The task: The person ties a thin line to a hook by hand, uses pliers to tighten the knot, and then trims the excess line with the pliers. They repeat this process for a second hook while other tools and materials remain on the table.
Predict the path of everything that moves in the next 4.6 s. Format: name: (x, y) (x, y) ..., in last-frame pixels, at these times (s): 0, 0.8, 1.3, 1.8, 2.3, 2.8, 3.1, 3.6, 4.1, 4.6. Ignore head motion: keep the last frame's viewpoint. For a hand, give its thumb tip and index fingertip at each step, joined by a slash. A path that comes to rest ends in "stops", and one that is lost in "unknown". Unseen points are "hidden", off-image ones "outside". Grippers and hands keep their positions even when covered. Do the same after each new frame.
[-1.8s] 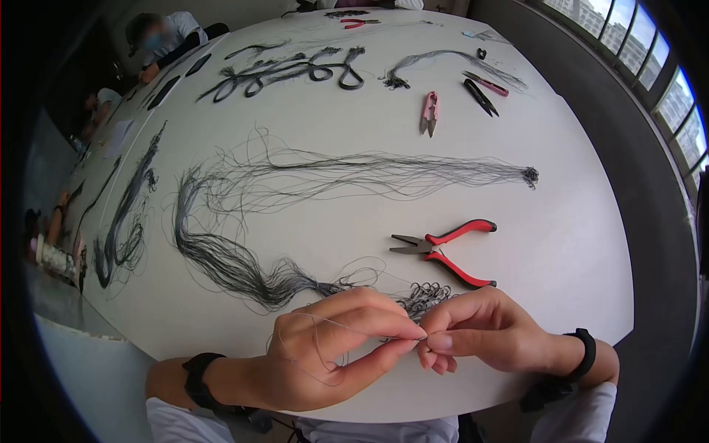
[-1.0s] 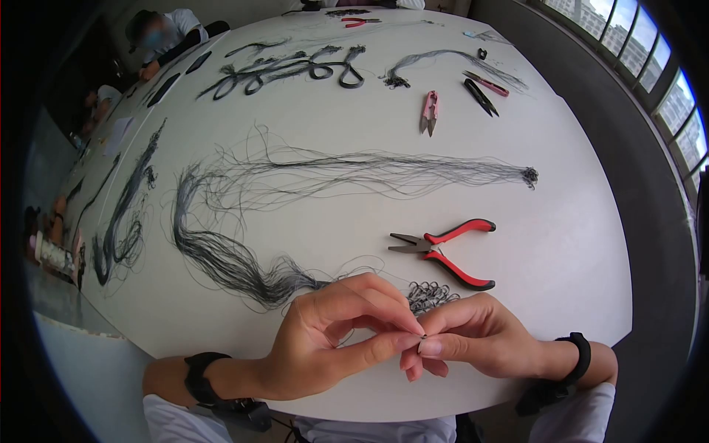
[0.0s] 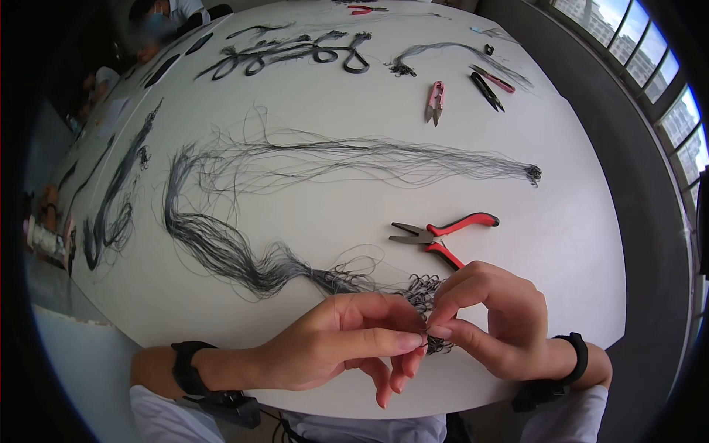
red-handled pliers: (435, 237) (446, 220) (464, 292) (462, 305) (464, 308) (462, 310) (462, 310) (461, 301) (460, 294) (457, 292)
fishing hook with thin line: (427, 332) (399, 282) (399, 308) (408, 324) (405, 330) (403, 333) (400, 331) (397, 311) (395, 296) (392, 288)
left hand: (407, 335)/(428, 341) (382, 285)/(396, 296) (371, 317)/(402, 312) (374, 332)/(414, 310) (371, 333)/(409, 319) (369, 331)/(406, 327) (371, 332)/(400, 335) (381, 317)/(388, 317) (377, 311)/(386, 305) (373, 308)/(385, 290)
right hand: (439, 325)/(434, 321) (461, 252)/(473, 240) (468, 319)/(474, 298) (459, 328)/(480, 305) (462, 331)/(482, 311) (459, 335)/(482, 313) (457, 333)/(485, 312) (457, 322)/(488, 307) (460, 317)/(487, 306) (454, 313)/(483, 305)

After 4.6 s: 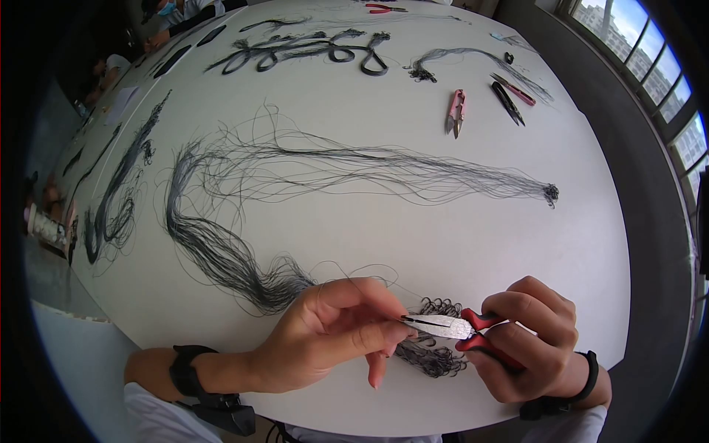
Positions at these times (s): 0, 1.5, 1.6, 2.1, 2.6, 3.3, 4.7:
red-handled pliers: (473, 330) (459, 256) stops
fishing hook with thin line: (405, 319) (436, 382) (436, 373) (433, 364) (430, 363) (438, 367) (436, 354)
left hand: (384, 339)/(398, 322) (424, 387)/(435, 404) (421, 386)/(442, 393) (410, 369)/(426, 360) (403, 357)/(418, 350) (409, 367)/(427, 351) (399, 360)/(413, 350)
right hand: (466, 345)/(496, 340) (443, 383)/(439, 373) (441, 378)/(440, 371) (449, 371)/(440, 368) (440, 374)/(425, 379) (446, 379)/(436, 380) (448, 363)/(444, 362)

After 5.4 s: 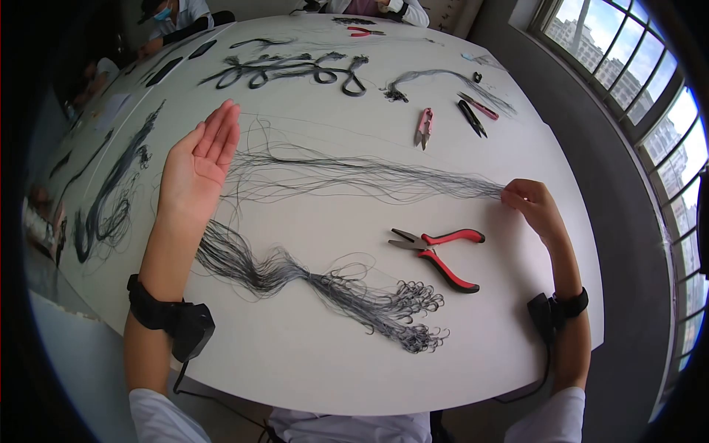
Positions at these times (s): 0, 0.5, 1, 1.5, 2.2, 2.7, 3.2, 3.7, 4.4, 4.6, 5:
fishing hook with thin line: hidden hidden hidden (415, 292) (439, 276) (438, 267) (440, 337) (345, 356) (457, 222) (463, 183) (378, 339)
left hand: (203, 120)/(221, 110) (194, 113)/(234, 113) (388, 281)/(390, 274) (401, 304)/(403, 288) (422, 289)/(422, 293) (422, 268)/(430, 284) (446, 353)/(425, 394) (291, 92)/(363, 125) (501, 364)/outside (314, 131)/outside (250, 53)/(374, 48)
right hand: (504, 192)/(502, 198) (512, 195)/(515, 203) (440, 290)/(445, 277) (435, 302)/(433, 293) (450, 282)/(446, 275) (445, 264)/(420, 278) (552, 232)/(529, 299) (368, 352)/(367, 351) (508, 189)/(487, 246) (487, 161)/(482, 209) (394, 330)/(414, 328)

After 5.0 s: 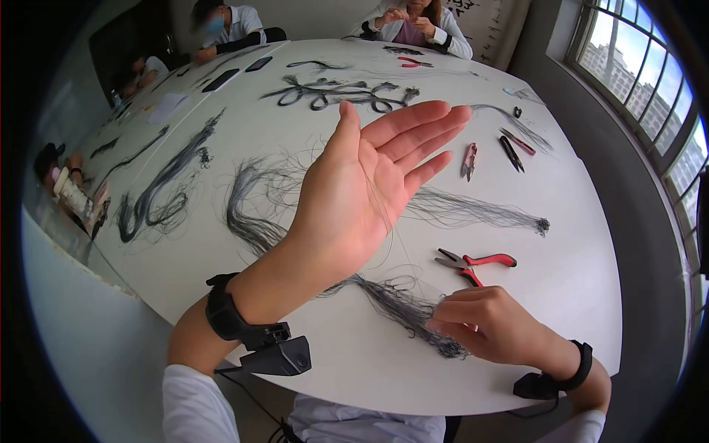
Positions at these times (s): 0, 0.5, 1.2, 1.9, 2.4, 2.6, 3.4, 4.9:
fishing hook with thin line: (430, 324) (487, 316) (531, 336) (564, 289) (534, 221) (455, 292) (516, 265) (512, 225)
left hand: (354, 94)/(444, 104) (486, 241)/(493, 232) (486, 258)/(488, 282) (494, 337)/(452, 389) (522, 299)/(511, 431) (392, 123)/(514, 152) (431, 262)/(424, 342) (350, 148)/(515, 230)
right hand: (436, 329)/(452, 329) (496, 325)/(503, 317) (533, 348)/(546, 345) (615, 261)/(586, 284) (534, 205)/(528, 234) (456, 291)/(468, 292) (572, 222)/(557, 283) (509, 216)/(502, 249)

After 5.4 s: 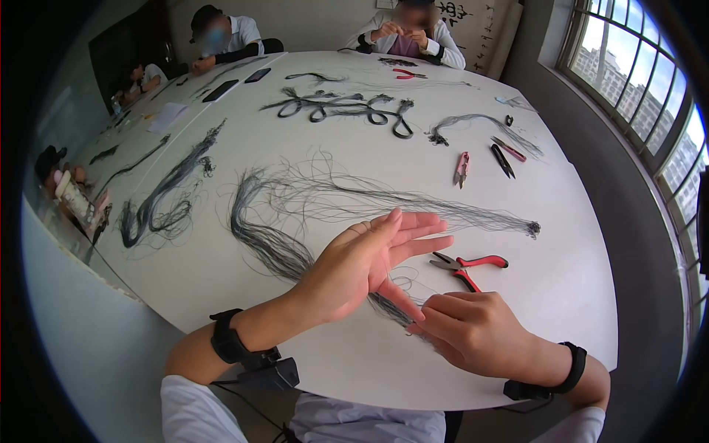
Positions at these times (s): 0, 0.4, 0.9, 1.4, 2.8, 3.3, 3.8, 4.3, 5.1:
red-handled pliers: (462, 267) (462, 267) (462, 267) (462, 267) (462, 267) (462, 267) (465, 266) (470, 274) (465, 282)
fishing hook with thin line: (414, 326) (434, 314) (439, 338) (445, 334) (450, 314) (446, 287) (426, 254) (427, 259) (430, 271)
left hand: (397, 206)/(438, 218) (438, 289)/(427, 364) (430, 349)/(423, 384) (432, 353)/(418, 385) (435, 322)/(444, 326) (433, 291)/(438, 292) (417, 254)/(421, 262) (415, 259)/(420, 268) (419, 267)/(421, 272)
right hand: (416, 333)/(432, 326) (445, 333)/(450, 324) (447, 352)/(461, 339) (467, 344)/(463, 334) (476, 323)/(468, 317) (469, 292)/(471, 280) (473, 286)/(482, 269) (470, 296)/(477, 279) (463, 300)/(474, 290)

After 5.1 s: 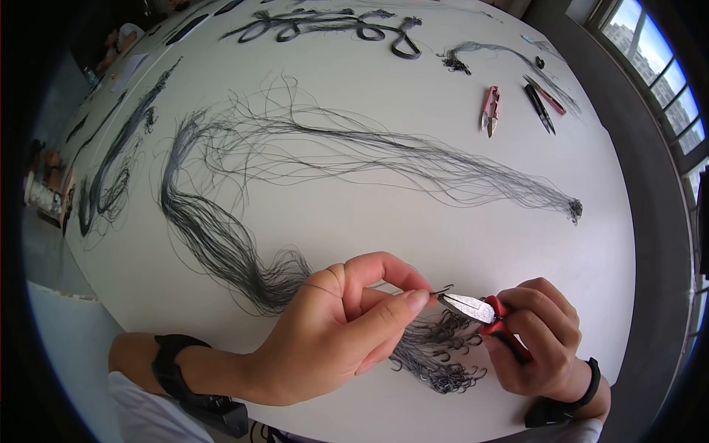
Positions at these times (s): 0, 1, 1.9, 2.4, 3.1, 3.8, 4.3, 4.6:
red-handled pliers: (494, 315) (495, 333) (501, 326) (496, 331) (490, 322) (488, 318) (486, 316) (505, 277)
fishing hook with thin line: (441, 290) (442, 310) (445, 309) (444, 306) (439, 301) (438, 297) (440, 296) (426, 318)
left hand: (423, 299)/(426, 299) (424, 314)/(435, 309) (424, 317)/(432, 309) (425, 319)/(435, 307) (419, 315)/(421, 317) (416, 310)/(421, 316) unknown
right hand: (484, 333)/(505, 325) (494, 340)/(511, 344) (504, 339)/(514, 335) (496, 341)/(512, 346) (475, 343)/(508, 345) (477, 342)/(506, 339) (477, 341)/(506, 339) (497, 304)/(520, 302)

